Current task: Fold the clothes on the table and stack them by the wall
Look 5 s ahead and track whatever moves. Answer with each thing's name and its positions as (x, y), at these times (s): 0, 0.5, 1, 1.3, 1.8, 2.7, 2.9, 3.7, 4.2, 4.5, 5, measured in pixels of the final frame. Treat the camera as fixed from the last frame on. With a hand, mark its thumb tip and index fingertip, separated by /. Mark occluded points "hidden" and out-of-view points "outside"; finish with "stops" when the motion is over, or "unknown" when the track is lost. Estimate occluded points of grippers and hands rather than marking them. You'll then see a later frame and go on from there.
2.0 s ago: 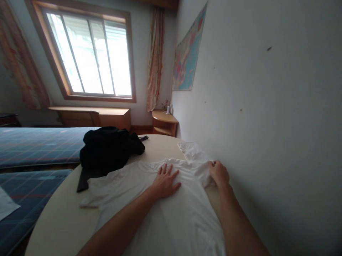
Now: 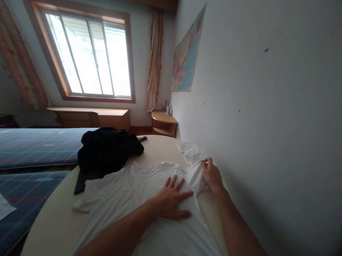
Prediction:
left hand: (191, 220)/(194, 193) (184, 214)/(188, 187) (178, 210)/(181, 181) (178, 210)/(180, 180) (178, 210)/(182, 181) (184, 223)/(191, 195) (180, 198)/(183, 179) (161, 170)/(164, 163) (164, 175)/(168, 170) (163, 176)/(168, 171) (163, 175)/(165, 168)
right hand: (203, 162)/(204, 162) (202, 164)/(204, 164) (191, 187)/(194, 185) (194, 189)/(195, 189) (199, 184)/(194, 182) (204, 167)/(205, 169) (207, 165)/(207, 165) (180, 166)/(178, 165) (185, 184)/(188, 184) (189, 196)/(189, 189) (174, 180)/(173, 172)

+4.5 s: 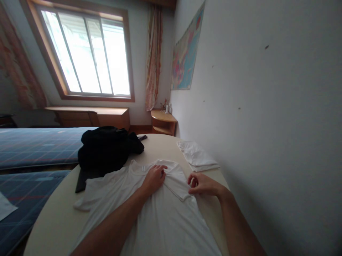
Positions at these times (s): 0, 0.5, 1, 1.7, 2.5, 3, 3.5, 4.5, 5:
left hand: (163, 174)/(168, 169) (163, 173)/(165, 166) (163, 172)/(161, 161) (170, 174)/(169, 164) (170, 179)/(175, 174) (167, 173)/(173, 167) (168, 171)/(170, 166) (167, 176)/(171, 166) (170, 176)/(172, 171)
right hand: (190, 193)/(189, 186) (175, 178)/(173, 170) (176, 177)/(176, 167) (176, 175)/(177, 166) (186, 180)/(191, 183) (180, 181)/(181, 173) (172, 199)/(169, 189) (176, 199)/(176, 198) (173, 197)/(175, 198)

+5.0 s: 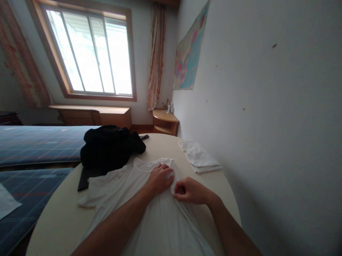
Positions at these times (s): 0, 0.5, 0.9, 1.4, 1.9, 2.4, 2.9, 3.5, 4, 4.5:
white T-shirt: (150, 206) (148, 206) (146, 206) (144, 206) (145, 206) (155, 199) (157, 196) (159, 199) (159, 203) (154, 204)
left hand: (172, 176)/(174, 171) (163, 163)/(163, 165) (157, 164)/(156, 165) (155, 164)/(156, 162) (154, 164)/(157, 161) (160, 172)/(158, 163) (159, 164)/(156, 156) (161, 165)/(166, 160) (161, 167)/(165, 167) (163, 172)/(162, 172)
right hand: (176, 198)/(177, 199) (167, 189)/(169, 191) (159, 197)/(159, 196) (164, 194)/(154, 187) (154, 200)/(156, 180) (167, 184)/(165, 169) (174, 179)/(172, 168) (195, 193)/(198, 197) (190, 204)/(187, 197) (189, 244)/(182, 240)

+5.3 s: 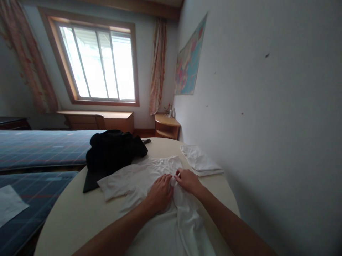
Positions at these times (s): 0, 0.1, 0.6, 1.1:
left hand: (172, 188)/(173, 177) (167, 184)/(169, 174) (168, 185)/(166, 172) (167, 184)/(165, 172)
right hand: (175, 176)/(177, 176) (172, 170)/(175, 171) (169, 163)/(171, 164) (167, 162)/(167, 163)

